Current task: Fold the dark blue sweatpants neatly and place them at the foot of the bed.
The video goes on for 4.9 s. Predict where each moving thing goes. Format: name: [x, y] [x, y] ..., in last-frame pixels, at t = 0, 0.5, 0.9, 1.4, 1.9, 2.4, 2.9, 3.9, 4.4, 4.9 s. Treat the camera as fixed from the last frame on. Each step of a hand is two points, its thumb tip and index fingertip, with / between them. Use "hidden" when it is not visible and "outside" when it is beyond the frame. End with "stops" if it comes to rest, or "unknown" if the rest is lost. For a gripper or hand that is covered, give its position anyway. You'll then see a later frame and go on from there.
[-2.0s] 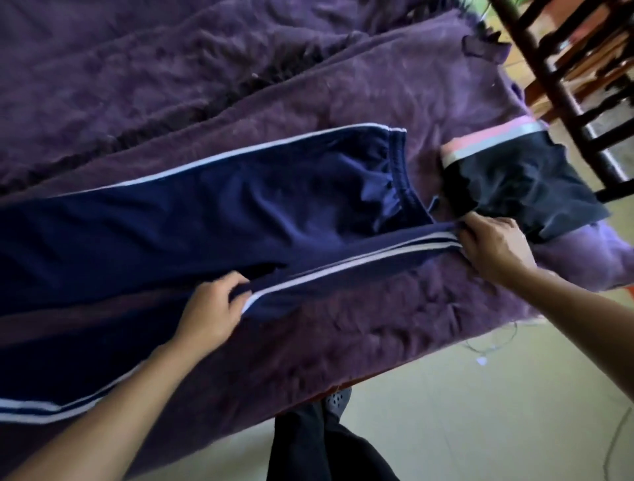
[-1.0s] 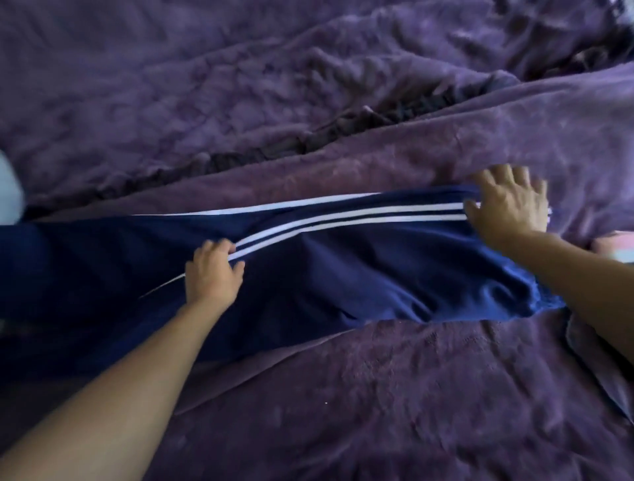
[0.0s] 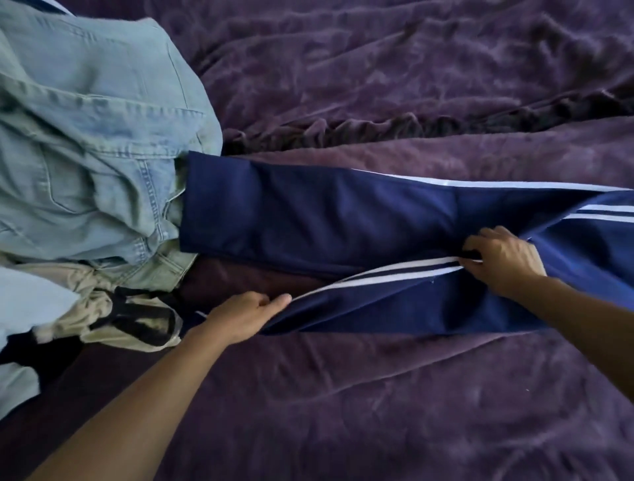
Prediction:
dark blue sweatpants with white stripes: [436, 248] [451, 253] [427, 242] [392, 231] [443, 227] [580, 256] [615, 257] [597, 262] [532, 253] [503, 241]
left hand: [292, 296]/[275, 311] [264, 280]/[264, 279] [264, 280]/[259, 263] [222, 182]/[193, 155] [216, 162]/[212, 147] [501, 205]/[473, 185] [502, 301]/[482, 312] [491, 279]/[480, 252] [483, 290]/[467, 269] [557, 290]/[553, 260]
right hand: [462, 261]/[468, 249] [485, 230]/[489, 220] [468, 200]/[473, 197] [412, 205]/[411, 184] [364, 239]/[366, 206] [509, 297]/[504, 279] outside outside [531, 250]/[545, 226] [623, 257]/outside

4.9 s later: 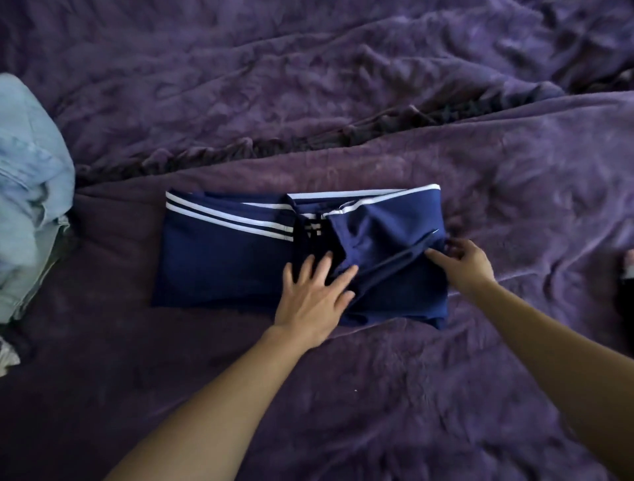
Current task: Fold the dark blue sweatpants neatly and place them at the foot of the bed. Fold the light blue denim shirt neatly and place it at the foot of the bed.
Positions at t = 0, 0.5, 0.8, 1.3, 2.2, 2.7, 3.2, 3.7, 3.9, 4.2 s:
dark blue sweatpants with white stripes: [307, 248] [272, 255] [235, 236] [245, 249] [422, 257] outside outside outside stops
left hand: [347, 290]/[351, 263] [250, 277]/[253, 262] [115, 304]/[127, 294] [200, 224]/[167, 204] [356, 243]/[379, 204] outside [629, 202]/outside [619, 264]/[598, 261] [543, 327]/[523, 322] outside
right hand: [425, 254]/[446, 248] [290, 239]/[312, 236] [163, 253]/[173, 252] [261, 237]/[293, 209] [460, 243]/[483, 205] outside outside outside [626, 304]/[610, 293] [475, 438]/[450, 400]

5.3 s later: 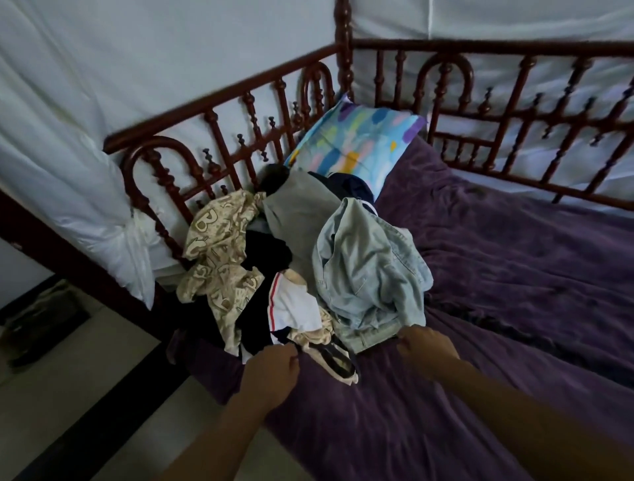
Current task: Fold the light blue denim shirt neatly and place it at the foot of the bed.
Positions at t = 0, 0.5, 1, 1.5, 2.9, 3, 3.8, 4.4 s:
light blue sleeveless denim shirt: [369, 268] [377, 280] [382, 306] [381, 297] [403, 291] [402, 293] [407, 291] [396, 105]
left hand: [297, 352]/[298, 351] [295, 259]/[298, 261] [336, 229]/[342, 218] [337, 285]/[340, 283] [389, 164]/[393, 159] [378, 159]/[382, 157] [341, 161]/[350, 157] outside
right hand: [399, 340]/[396, 334] [368, 226]/[383, 213] [342, 324]/[343, 321] [391, 297]/[387, 303] [484, 312]/[482, 319] [471, 304]/[460, 303] [477, 265]/[493, 245] outside

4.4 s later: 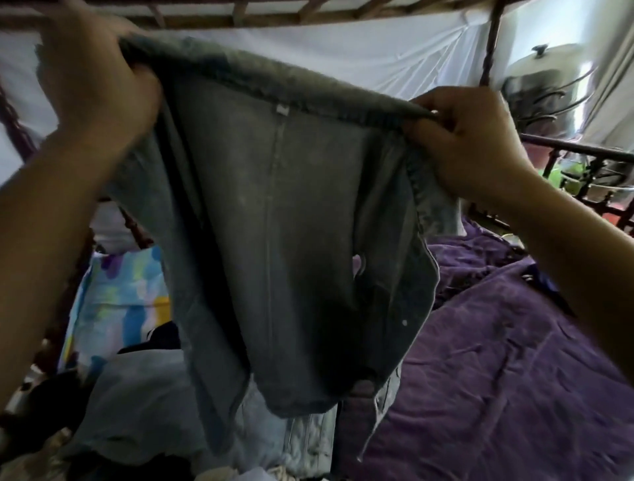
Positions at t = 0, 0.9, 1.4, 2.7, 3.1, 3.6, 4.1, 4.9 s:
light blue sleeveless denim shirt: [287, 238] [530, 357] [517, 380] [477, 409] [457, 388] [467, 398] [476, 399] [489, 407]
left hand: [138, 58]/[124, 40] [504, 283]/[507, 281] [509, 349]/[504, 351] [371, 366]/[348, 367] [355, 343]/[347, 343] [455, 380]/[448, 370] [479, 405]/[471, 394] outside
right hand: [409, 118]/[395, 116] [611, 331]/[598, 330] [592, 362]/[588, 360] [432, 338]/[440, 342] [418, 321]/[422, 321] [477, 332]/[479, 331] [519, 362]/[508, 358] [587, 460]/[601, 466]

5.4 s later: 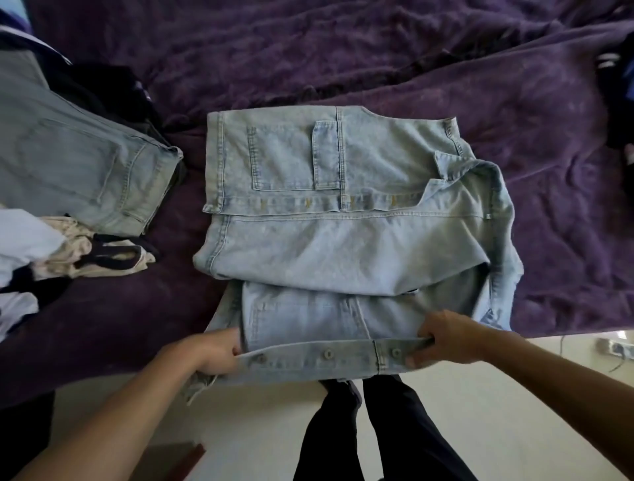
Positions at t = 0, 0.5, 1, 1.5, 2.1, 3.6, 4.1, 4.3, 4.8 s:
light blue sleeveless denim shirt: [357, 238] [348, 205] [349, 204] [337, 200] [342, 215] [363, 199] [347, 213] [348, 207] [343, 153]
left hand: [231, 367]/[224, 367] [219, 204]/[218, 202] [240, 278]/[232, 288] [214, 272]/[196, 277] [344, 284]/[343, 266] [383, 204]/[381, 203] [306, 323]/[324, 290] [267, 306]/[280, 285] [216, 97]/[219, 96]
right hand: [407, 363]/[441, 351] [414, 214]/[432, 221] [381, 303]/[375, 268] [403, 245]/[418, 219] [468, 235]/[476, 250] [452, 180]/[451, 174] [428, 288]/[415, 272] [426, 251]/[418, 248] [422, 113]/[428, 114]

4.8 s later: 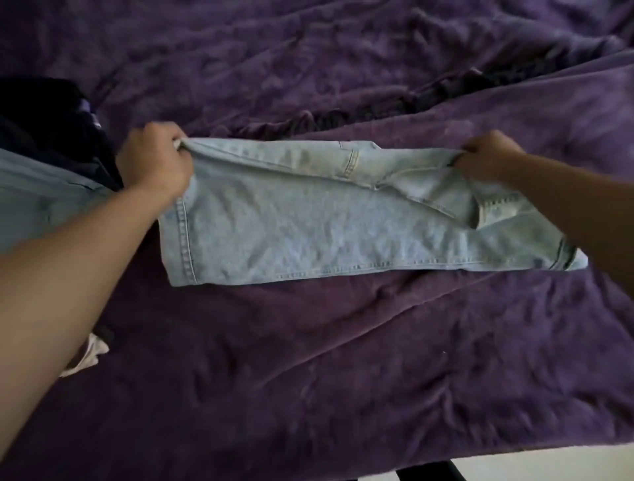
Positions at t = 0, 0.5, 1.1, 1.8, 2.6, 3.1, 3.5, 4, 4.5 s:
light blue sleeveless denim shirt: [352, 213] [349, 211] [355, 210] [311, 198] [237, 196] [212, 209] [229, 203] [267, 230] [573, 356]
left hand: [180, 146]/[185, 140] [276, 219]/[281, 191] [374, 278]/[394, 254] [320, 243]/[321, 217] [210, 253]/[220, 240] [169, 226]/[162, 207] [220, 223]/[199, 193] [242, 226]/[235, 209] [525, 340]/[513, 307]
right hand: [453, 161]/[458, 160] [412, 226]/[400, 202] [515, 214]/[523, 217] [400, 200]/[408, 185] [239, 171]/[251, 164] [233, 205]/[238, 172] [240, 213]/[257, 178] [276, 227]/[319, 187] [616, 362]/outside

